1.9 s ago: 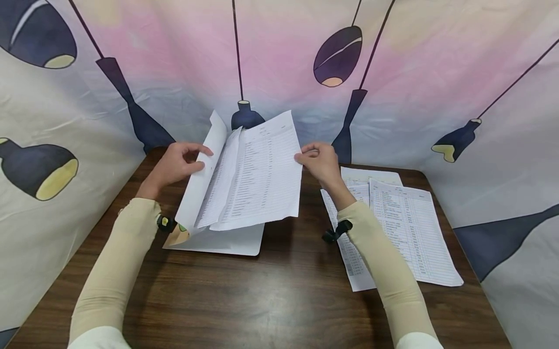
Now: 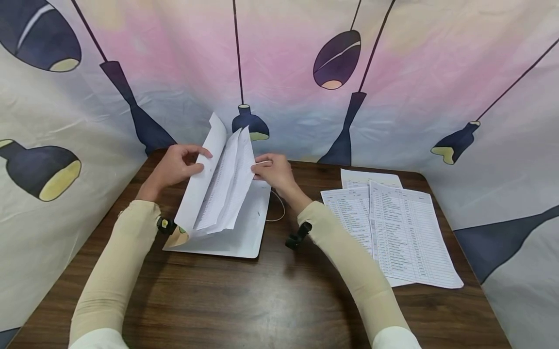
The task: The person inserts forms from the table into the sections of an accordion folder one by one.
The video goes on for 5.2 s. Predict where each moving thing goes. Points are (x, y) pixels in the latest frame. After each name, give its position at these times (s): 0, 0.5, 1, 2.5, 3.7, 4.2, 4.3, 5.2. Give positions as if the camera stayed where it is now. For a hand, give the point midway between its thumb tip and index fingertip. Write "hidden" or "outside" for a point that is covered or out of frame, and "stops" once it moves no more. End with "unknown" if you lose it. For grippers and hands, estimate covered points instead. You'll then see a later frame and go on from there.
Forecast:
right hand: (245, 165) (237, 168) (232, 170) (344, 172) (424, 214) (427, 222) (428, 224) (430, 232)

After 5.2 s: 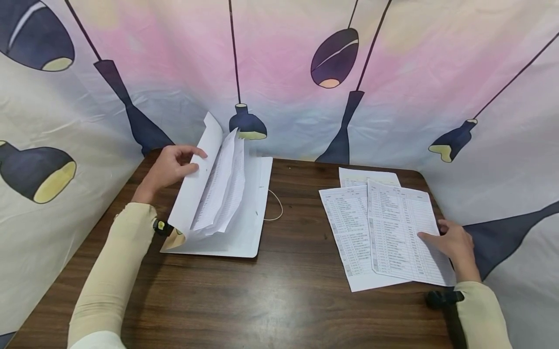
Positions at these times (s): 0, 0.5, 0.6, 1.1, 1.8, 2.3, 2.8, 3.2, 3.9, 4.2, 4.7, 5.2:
white printed form: (407, 231) (408, 231) (408, 230) (409, 232) (409, 226) (402, 208) (380, 197) (361, 186) (324, 182) (309, 181) (292, 183) (282, 178)
right hand: (428, 230) (430, 230) (430, 230) (432, 230) (437, 222) (428, 210) (409, 197) (390, 186) (351, 180) (335, 179) (318, 178) (307, 175)

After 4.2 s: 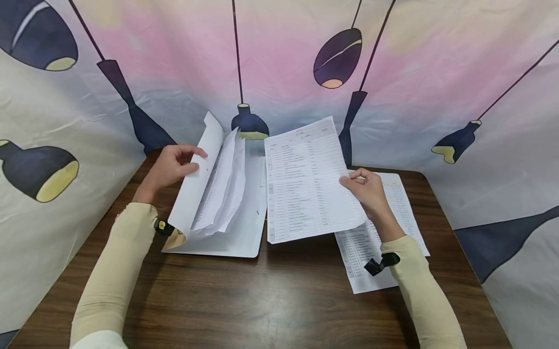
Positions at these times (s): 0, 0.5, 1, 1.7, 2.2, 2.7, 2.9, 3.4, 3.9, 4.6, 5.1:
white printed form: (310, 182) (293, 183) (283, 178) (267, 179) (260, 184) (258, 184) (253, 187) (247, 190) (241, 190) (235, 192) (232, 192)
right hand: (337, 180) (319, 179) (309, 175) (296, 180) (288, 187) (283, 185) (277, 187) (270, 188) (259, 187) (248, 189) (240, 190)

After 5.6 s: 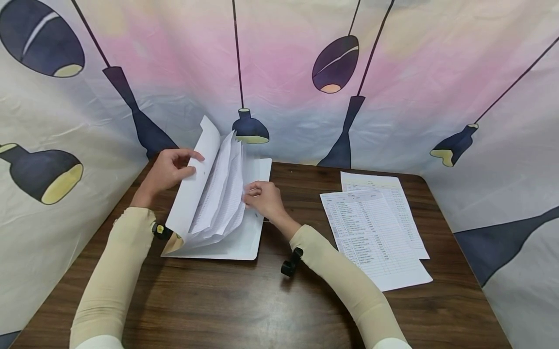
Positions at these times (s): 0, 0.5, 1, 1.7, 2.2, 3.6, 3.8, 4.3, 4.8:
white printed form: (372, 239) (372, 239) (372, 239) (372, 239) (372, 239) (372, 239) (371, 240) (372, 238) (368, 225)
right hand: (235, 194) (239, 193) (271, 181) (347, 190) (384, 207) (391, 227) (392, 227) (394, 229) (394, 219)

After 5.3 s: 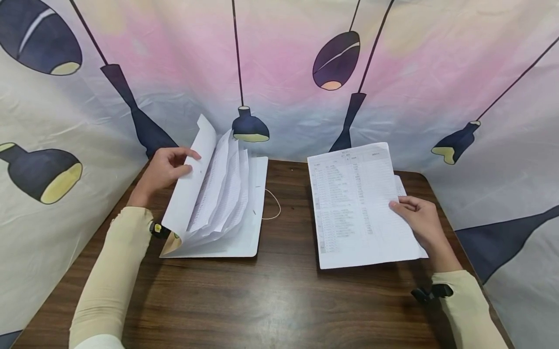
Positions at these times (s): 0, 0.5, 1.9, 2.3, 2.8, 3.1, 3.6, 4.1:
white printed form: (360, 207) (337, 192) (291, 195) (285, 191) (273, 194) (270, 194) (260, 199) (253, 200)
right hand: (387, 201) (363, 188) (315, 187) (308, 186) (298, 190) (297, 192) (287, 196) (280, 198)

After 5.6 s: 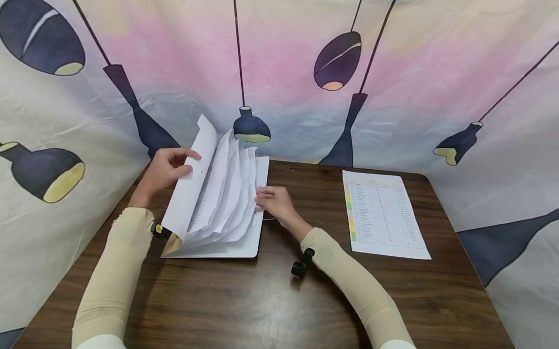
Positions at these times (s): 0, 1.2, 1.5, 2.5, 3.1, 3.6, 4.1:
right hand: (247, 196) (286, 183) (325, 180) (402, 200) (403, 206) (405, 209) (406, 211)

